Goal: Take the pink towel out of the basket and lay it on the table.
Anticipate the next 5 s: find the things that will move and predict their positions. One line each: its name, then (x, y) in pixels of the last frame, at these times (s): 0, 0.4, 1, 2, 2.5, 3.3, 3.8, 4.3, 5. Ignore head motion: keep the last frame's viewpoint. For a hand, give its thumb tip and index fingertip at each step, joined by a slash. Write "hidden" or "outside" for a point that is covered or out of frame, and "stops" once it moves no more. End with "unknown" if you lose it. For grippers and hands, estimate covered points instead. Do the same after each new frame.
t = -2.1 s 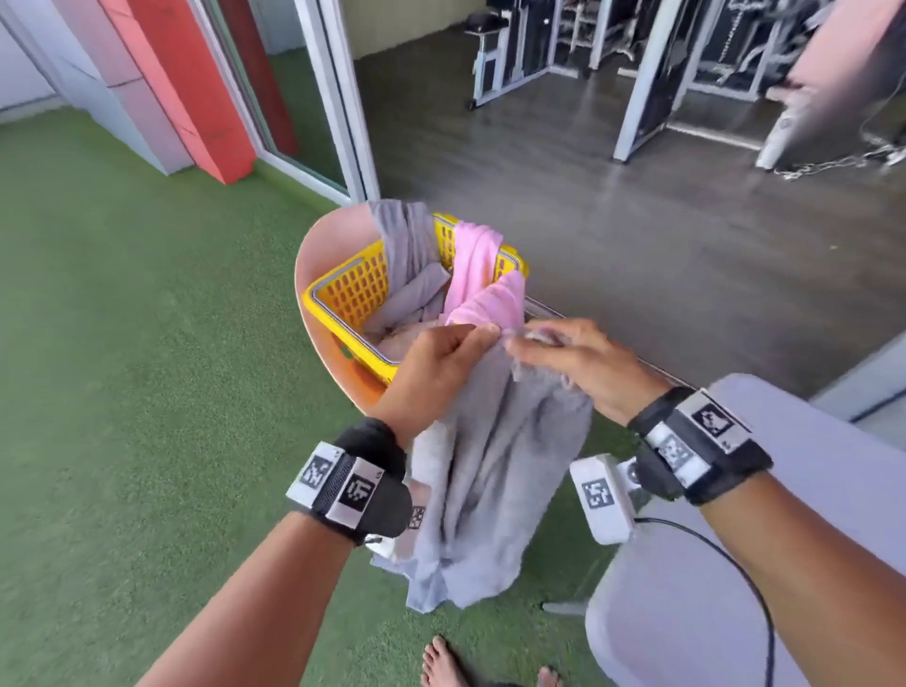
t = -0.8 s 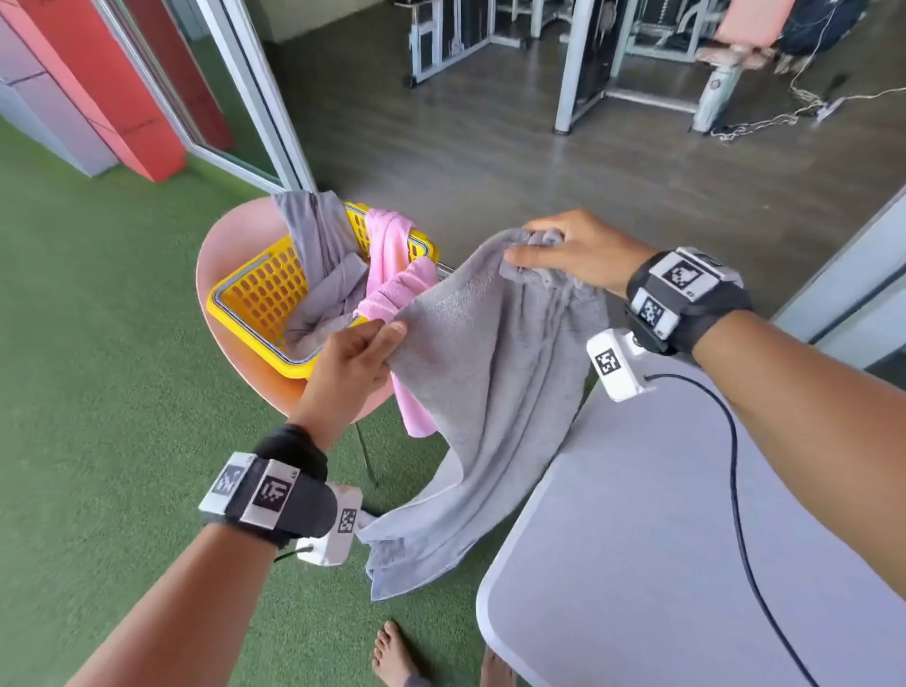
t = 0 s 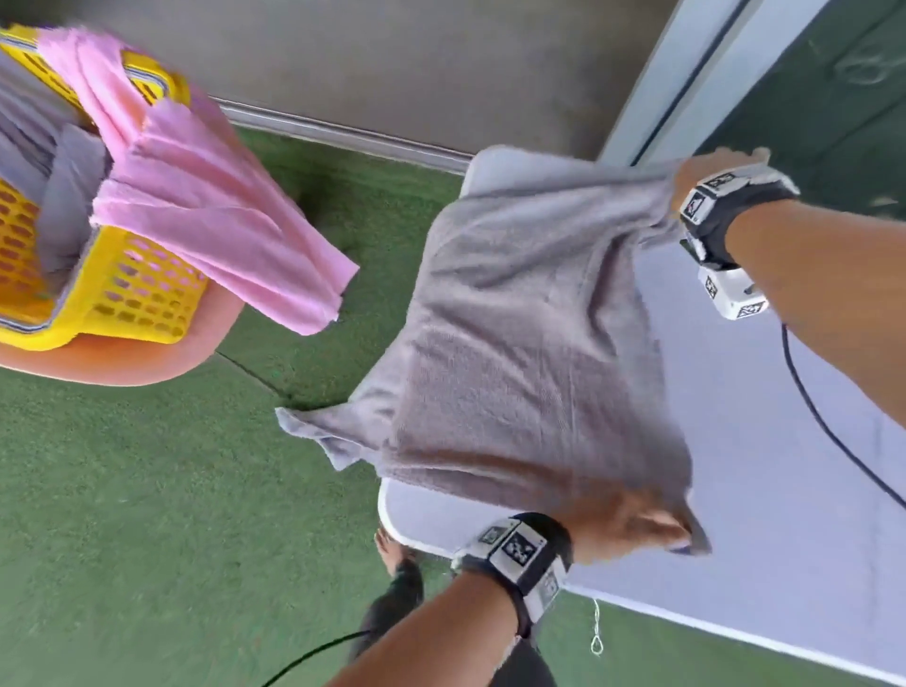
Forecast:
large grey towel: (495, 347) (504, 340) (507, 337) (698, 412) (723, 409) (771, 429) (774, 428) (787, 456) (728, 415)
left hand: (676, 530)/(677, 521) (525, 527)/(564, 432) (633, 572)/(681, 468) outside outside outside outside outside (419, 573)/(435, 545)
right hand: (676, 211)/(691, 197) (561, 331)/(584, 270) (670, 371)/(691, 318) outside outside outside outside outside (686, 624)/(677, 589)

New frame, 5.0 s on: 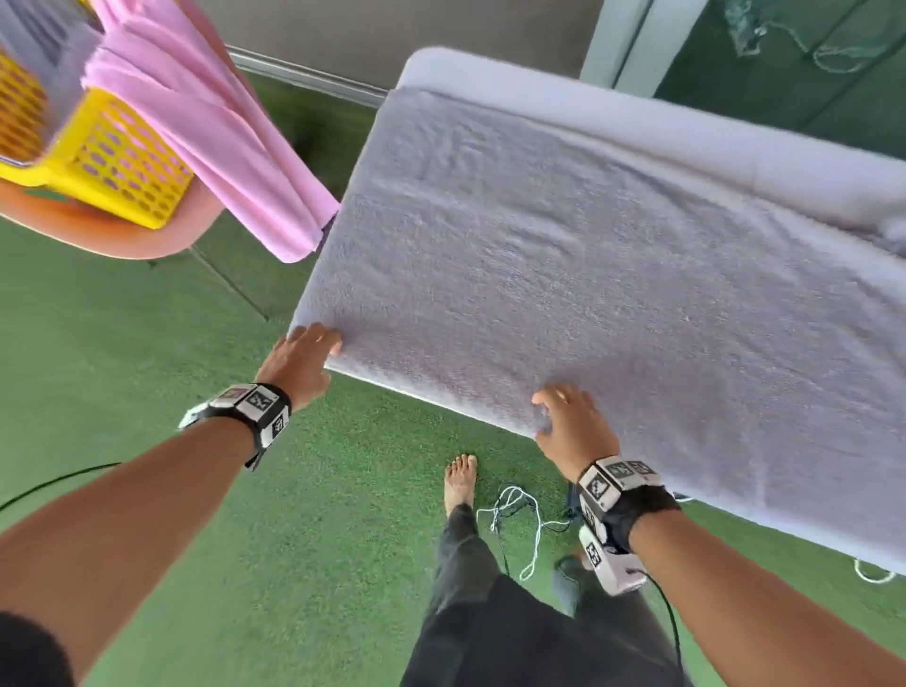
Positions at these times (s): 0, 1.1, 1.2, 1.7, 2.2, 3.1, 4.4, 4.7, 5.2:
large grey towel: (623, 297) (639, 325) (639, 325) (639, 325) (639, 325) (639, 325) (575, 357) (569, 352) (563, 359)

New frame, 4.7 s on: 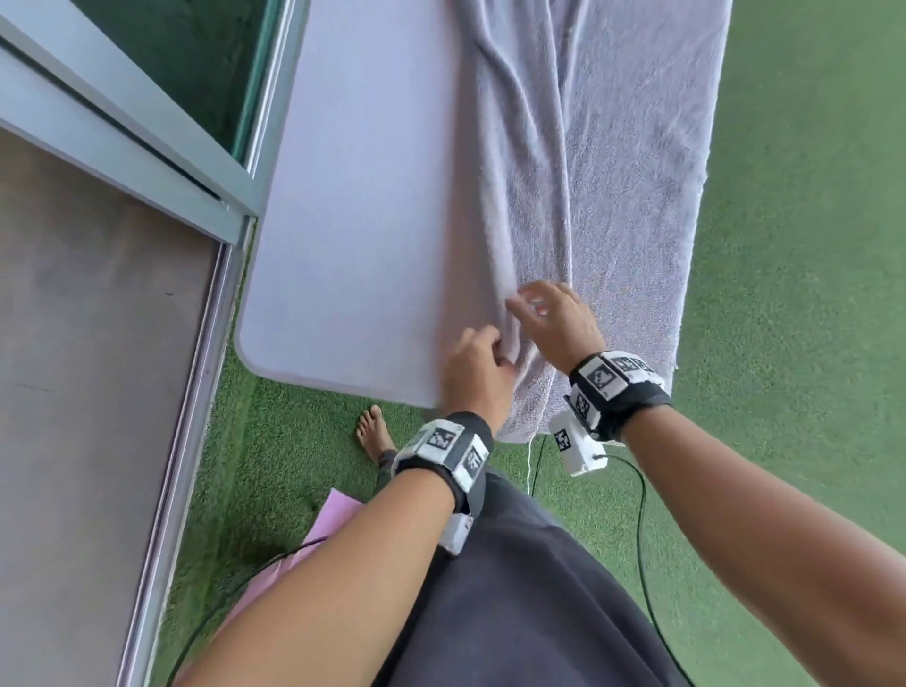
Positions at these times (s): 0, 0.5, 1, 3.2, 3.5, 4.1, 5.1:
large grey towel: (587, 163) (597, 168) (597, 167) (522, 128) stops
left hand: (501, 358)/(504, 352) (507, 334)/(511, 337) (536, 323)/(539, 326) unknown
right hand: (507, 300)/(518, 296) (551, 293)/(546, 302) (553, 295)/(557, 301) unknown

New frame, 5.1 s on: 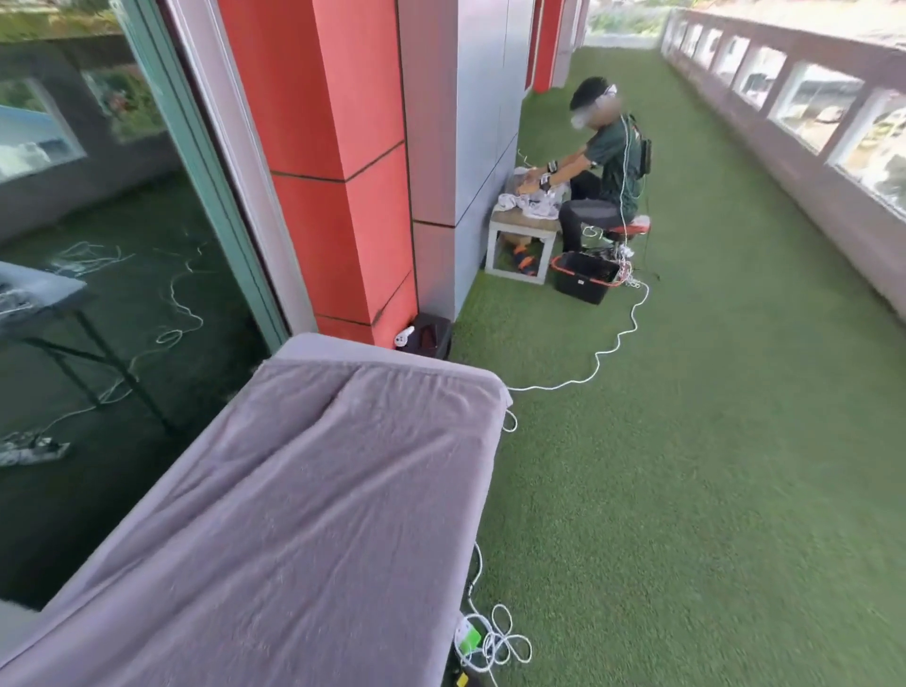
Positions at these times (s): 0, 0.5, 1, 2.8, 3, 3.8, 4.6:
large grey towel: (290, 559) (290, 559) (290, 559) (278, 494) (292, 468) (299, 437) (299, 434)

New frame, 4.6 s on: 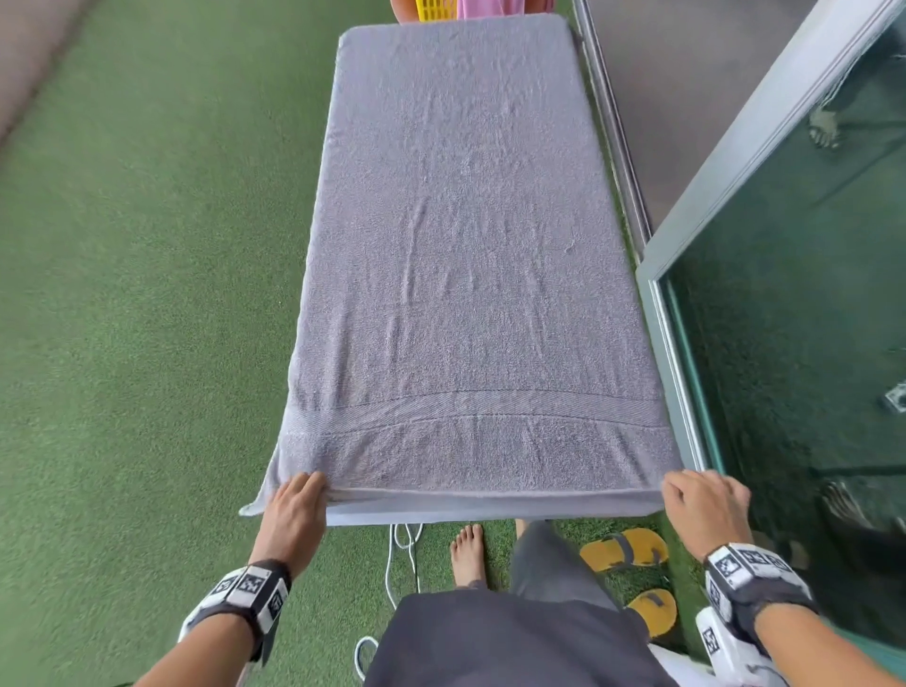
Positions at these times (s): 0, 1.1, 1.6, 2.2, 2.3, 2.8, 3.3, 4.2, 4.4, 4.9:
large grey towel: (467, 234) (464, 223) (467, 216) (466, 219) (467, 219) (467, 229) (467, 236) (465, 233) (464, 241) (463, 258)
left hand: (316, 492)/(323, 499) (320, 471)/(327, 477) (317, 495)/(323, 470) (320, 473)/(316, 462) (312, 479)/(317, 467) (311, 476)/(321, 476) (304, 502)/(324, 475) (304, 469)/(324, 452) (305, 477)/(325, 471) (310, 507)/(321, 485)
right hand: (672, 482)/(667, 504) (654, 466)/(645, 476) (649, 491)/(637, 466) (659, 473)/(653, 459) (654, 487)/(643, 475) (648, 467)/(637, 470) (642, 490)/(630, 464) (628, 465)/(615, 443) (629, 476)/(615, 457) (637, 493)/(628, 474)

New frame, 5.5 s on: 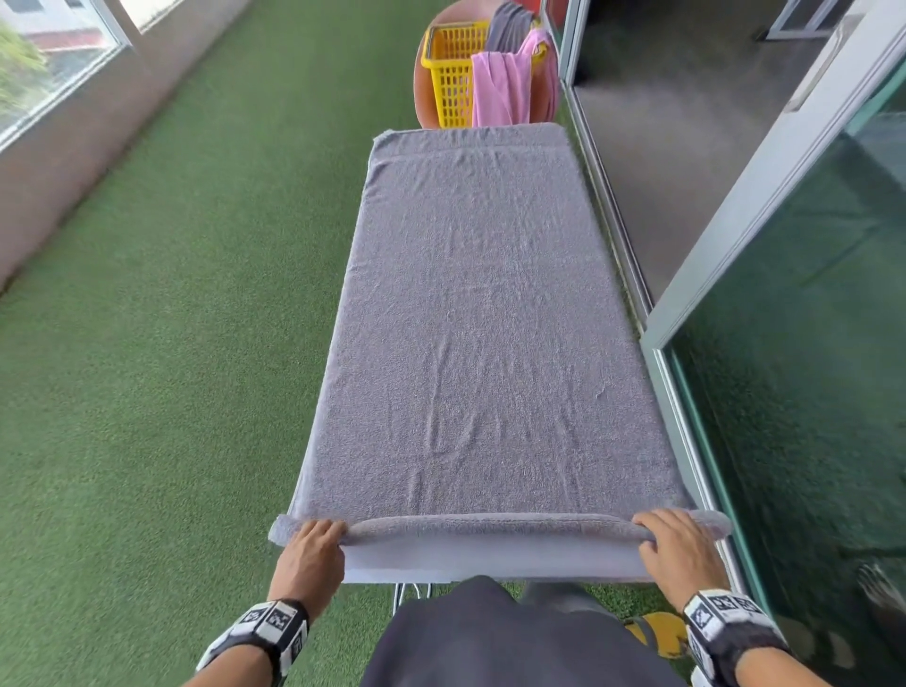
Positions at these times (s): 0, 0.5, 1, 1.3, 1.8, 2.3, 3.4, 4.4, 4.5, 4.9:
large grey towel: (484, 326) (487, 324) (482, 325) (482, 320) (486, 333) (488, 333) (486, 352) (486, 358) (485, 357) (486, 366)
left hand: (326, 564)/(343, 555) (323, 565)/(342, 529) (327, 531)/(339, 514) (334, 561)/(346, 521) (326, 525)/(341, 519) (344, 571)/(349, 533) (345, 580)/(351, 539) (357, 562)/(363, 533) (359, 521)/(359, 520) (367, 536)/(370, 524)
right hand: (652, 563)/(638, 539) (650, 561)/(636, 532) (643, 515)/(634, 506) (620, 541)/(617, 510) (633, 510)/(625, 506) (650, 558)/(634, 524) (642, 570)/(635, 546) (630, 528)/(619, 512) (631, 507)/(618, 492) (627, 522)/(616, 503)

